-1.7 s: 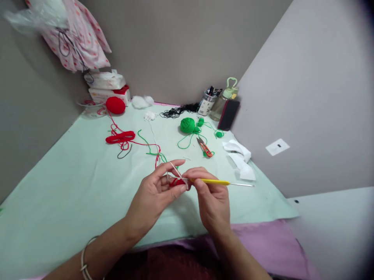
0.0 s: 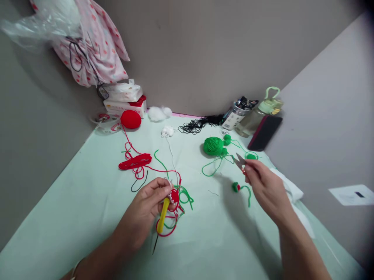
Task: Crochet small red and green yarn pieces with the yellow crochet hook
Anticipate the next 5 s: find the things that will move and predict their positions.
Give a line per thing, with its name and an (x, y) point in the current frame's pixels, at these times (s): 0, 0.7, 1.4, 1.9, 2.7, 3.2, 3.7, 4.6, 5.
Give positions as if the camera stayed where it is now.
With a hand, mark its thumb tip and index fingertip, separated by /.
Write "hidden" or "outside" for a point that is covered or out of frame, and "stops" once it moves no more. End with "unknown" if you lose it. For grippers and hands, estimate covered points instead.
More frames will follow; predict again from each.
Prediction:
yellow crochet hook: (163, 215) (166, 221) (160, 228) (162, 220) (167, 224) (163, 218) (166, 223) (172, 227) (171, 225)
small red and white crochet piece: (174, 197) (182, 208) (179, 208) (177, 201) (179, 206) (175, 199) (178, 202) (184, 210) (185, 211)
orange thread snips: (244, 166) (201, 196) (212, 197) (206, 203) (200, 204) (237, 187) (198, 208) (206, 207) (203, 209)
left hand: (177, 186)/(168, 189) (185, 194)/(180, 199) (185, 195)/(176, 201) (181, 189)/(173, 197) (187, 194)/(176, 204) (180, 187)/(171, 197) (186, 191)/(175, 201) (190, 197)/(180, 206) (190, 199)/(182, 207)
right hand: (244, 167)/(238, 165) (183, 206)/(190, 207) (196, 194)/(198, 202) (189, 206)/(193, 202) (185, 205)/(189, 215) (227, 189)/(237, 191) (192, 214)/(197, 217) (186, 208)/(184, 203) (188, 210)/(180, 201)

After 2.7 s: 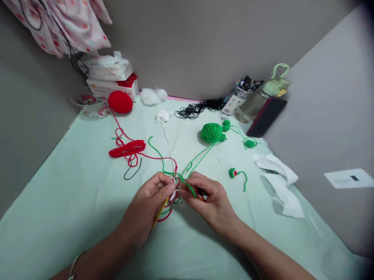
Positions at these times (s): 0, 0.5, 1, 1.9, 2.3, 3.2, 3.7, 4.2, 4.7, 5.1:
yellow crochet hook: (161, 212) (156, 206) (159, 212) (165, 215) (164, 213) (163, 206) (167, 211) stops
small red and white crochet piece: (174, 193) (169, 186) (172, 190) (179, 197) (180, 199) (172, 193) (173, 194) (174, 195) (175, 199) (174, 199)
orange thread snips: (196, 191) (236, 172) (194, 194) (202, 193) (199, 195) (190, 197) (189, 194) (188, 192) (188, 196) (188, 197)
left hand: (182, 181)/(171, 191) (175, 174)/(165, 184) (181, 178)/(169, 188) (186, 184)/(174, 193) (185, 186)/(176, 195) (182, 179)/(172, 184) (184, 181)/(175, 185) (186, 182)/(177, 186) stops
right hand: (180, 192)/(185, 202) (225, 175)/(235, 176) (187, 201)/(193, 204) (181, 195)/(179, 190) (183, 197)/(175, 188) (192, 197)/(192, 213) (184, 195)/(182, 209) (186, 192)/(181, 210) (181, 195)/(183, 211) (181, 198)/(187, 213)

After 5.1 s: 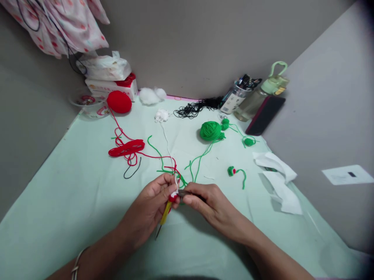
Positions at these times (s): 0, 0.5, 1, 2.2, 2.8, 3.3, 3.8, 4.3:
yellow crochet hook: (167, 212) (166, 212) (168, 219) (168, 210) (164, 223) (166, 222) stops
small red and white crochet piece: (173, 197) (170, 193) (171, 196) (176, 201) (178, 207) stops
orange thread snips: (187, 194) (189, 191) (188, 194) (209, 186) stops
left hand: (186, 180)/(177, 186) (182, 181)/(174, 184) (186, 188)/(178, 187) (185, 185)/(176, 192) (190, 189)/(180, 197) (190, 189)/(180, 196) (190, 190)/(181, 197) (188, 188)/(179, 195)
right hand: (180, 195)/(186, 210) (185, 192)/(184, 207) (180, 198)/(184, 208) (213, 179)/(208, 168) (262, 114)/(270, 112) (261, 112)/(269, 109) unknown

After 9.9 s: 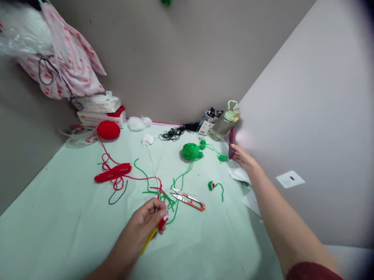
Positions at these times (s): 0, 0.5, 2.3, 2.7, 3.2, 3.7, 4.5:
yellow crochet hook: (150, 238) (150, 238) (149, 238) (151, 241) (152, 243) (151, 248) (162, 272)
small red and white crochet piece: (163, 222) (163, 222) (162, 224) (163, 228) (164, 229) (165, 231) (167, 224)
smartphone in dark red case: (231, 143) (230, 150) (227, 153) (226, 152) (229, 146) (228, 145) (232, 167)
left hand: (171, 207)/(163, 216) (171, 207)/(163, 215) (170, 207)/(163, 217) (169, 211)/(165, 220) (172, 214)/(167, 222) (173, 216)/(167, 224) (169, 220)/(172, 214)

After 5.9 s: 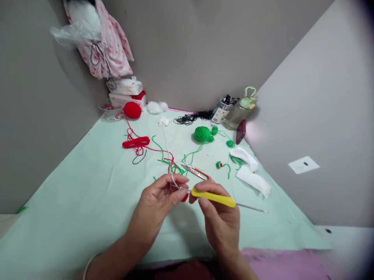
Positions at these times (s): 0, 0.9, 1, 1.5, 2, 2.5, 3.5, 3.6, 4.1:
yellow crochet hook: (214, 198) (204, 195) (204, 195) (215, 193) (217, 195) (213, 192) (225, 205) (222, 212) (201, 233)
left hand: (188, 187)/(187, 180) (189, 192)/(179, 166) (190, 190)/(181, 170) (187, 186)/(182, 166) (191, 191)/(182, 167) (190, 193)/(182, 169) stops
right hand: (200, 199)/(196, 192) (188, 193)/(190, 188) (190, 191)/(191, 184) (202, 189)/(195, 186) (197, 190)/(193, 187) (196, 190)/(191, 185) (203, 199)/(194, 196) (197, 202)/(190, 197) (189, 209)/(183, 196)

